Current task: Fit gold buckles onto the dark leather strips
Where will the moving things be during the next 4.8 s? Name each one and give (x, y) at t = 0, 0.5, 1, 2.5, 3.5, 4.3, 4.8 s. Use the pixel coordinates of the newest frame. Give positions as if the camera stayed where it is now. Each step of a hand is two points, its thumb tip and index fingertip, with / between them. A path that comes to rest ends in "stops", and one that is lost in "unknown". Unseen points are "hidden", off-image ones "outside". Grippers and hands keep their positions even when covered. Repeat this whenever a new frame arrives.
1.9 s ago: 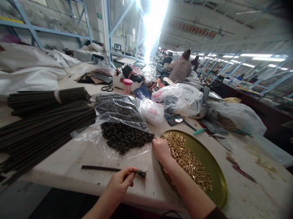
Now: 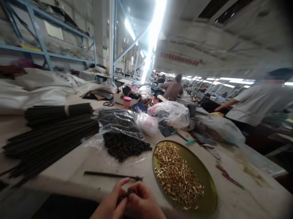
dark leather strip with gold buckle: (125, 195) (126, 206) (127, 218) outside outside outside outside
small dark keeper loop: (129, 193) (132, 200) (133, 215) outside outside (134, 218) outside
right hand: (131, 200)/(130, 195) (135, 201)/(132, 199) (136, 213)/(133, 206) outside (136, 214)/(131, 209) (137, 215)/(131, 204) outside/(131, 204)

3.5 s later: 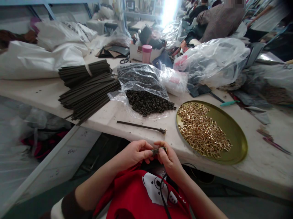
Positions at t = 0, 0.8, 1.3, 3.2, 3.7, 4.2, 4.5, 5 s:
dark leather strip with gold buckle: (152, 152) (155, 151) (156, 152) hidden (138, 124) stops
dark leather strip: hidden hidden hidden hidden (141, 129) (146, 143) (147, 135) (145, 134)
left hand: (154, 153)/(153, 153) (158, 151)/(158, 153) (157, 153)/(155, 159) (101, 96)/(103, 98) (138, 125)/(137, 125) (156, 137)/(160, 136) (157, 128)/(161, 129) (159, 122)/(160, 124)

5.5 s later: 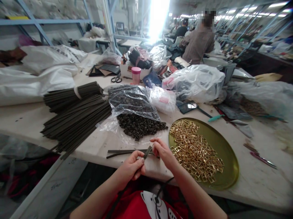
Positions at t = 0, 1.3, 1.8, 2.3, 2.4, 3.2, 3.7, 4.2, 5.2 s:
dark leather strip: (136, 170) (139, 177) (140, 182) (140, 176) (139, 175) (145, 164) (148, 160) (143, 164) (139, 163)
small gold buckle: hidden hidden hidden hidden hidden hidden (173, 144) (157, 160) (150, 157)
left hand: (146, 158)/(145, 159) (151, 166)/(148, 169) (150, 170)/(148, 173) (150, 165)/(147, 168) (150, 164)/(148, 167) (152, 160)/(152, 166) (155, 157)/(156, 164) (157, 160)/(154, 165) (151, 157)/(148, 163)
right hand: (156, 142)/(152, 141) (162, 151)/(161, 150) (158, 155)/(158, 151) (158, 155)/(157, 155) (156, 158)/(155, 155) (176, 149)/(174, 149) (174, 146)/(173, 148) (162, 156)/(156, 157) (153, 158)/(152, 156)

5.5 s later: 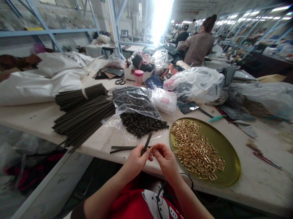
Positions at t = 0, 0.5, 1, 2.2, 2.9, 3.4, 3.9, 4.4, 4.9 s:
small gold buckle: (151, 150) (152, 150) (152, 146) (157, 147) (150, 153) stops
left hand: (151, 150)/(151, 155) (152, 150)/(152, 156) (154, 149)/(152, 153) (146, 153)/(144, 162) (148, 160)/(150, 159) (149, 156)/(146, 160) (151, 155)/(148, 160) (151, 155)/(148, 160) (150, 156)/(148, 162)
right hand: (153, 149)/(154, 149) (156, 150)/(156, 147) (156, 148)/(155, 150) (159, 147)/(158, 142) (154, 150)/(152, 151) (155, 150)/(153, 155) (152, 152)/(154, 155) (154, 152)/(156, 154) (152, 154)/(153, 157)

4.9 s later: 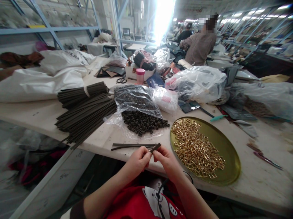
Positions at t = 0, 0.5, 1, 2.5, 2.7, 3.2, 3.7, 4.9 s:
right hand: (153, 151)/(154, 154) (152, 153)/(152, 153) (153, 151)/(153, 150) (160, 149)/(158, 151) (155, 151)/(153, 153) (155, 152)/(153, 151) (154, 150)/(153, 152) (152, 152)/(152, 152)

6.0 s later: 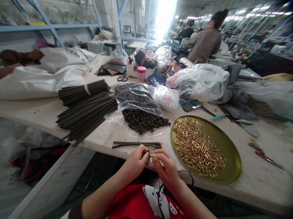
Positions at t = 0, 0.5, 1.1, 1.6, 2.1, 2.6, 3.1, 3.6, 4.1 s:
left hand: (149, 153)/(149, 157) (148, 160)/(156, 157) (149, 153)/(149, 154) (150, 156)/(150, 163) (151, 153)/(150, 162) (150, 153)/(149, 165) (153, 158)/(153, 169) (154, 158)/(155, 166) (154, 156)/(152, 166)
right hand: (154, 160)/(150, 158) (152, 153)/(154, 153) (150, 160)/(148, 151) (151, 158)/(150, 155) (152, 154)/(152, 155) (153, 161)/(149, 157) (152, 164)/(153, 165) (155, 159)/(157, 162) (156, 157)/(153, 159)

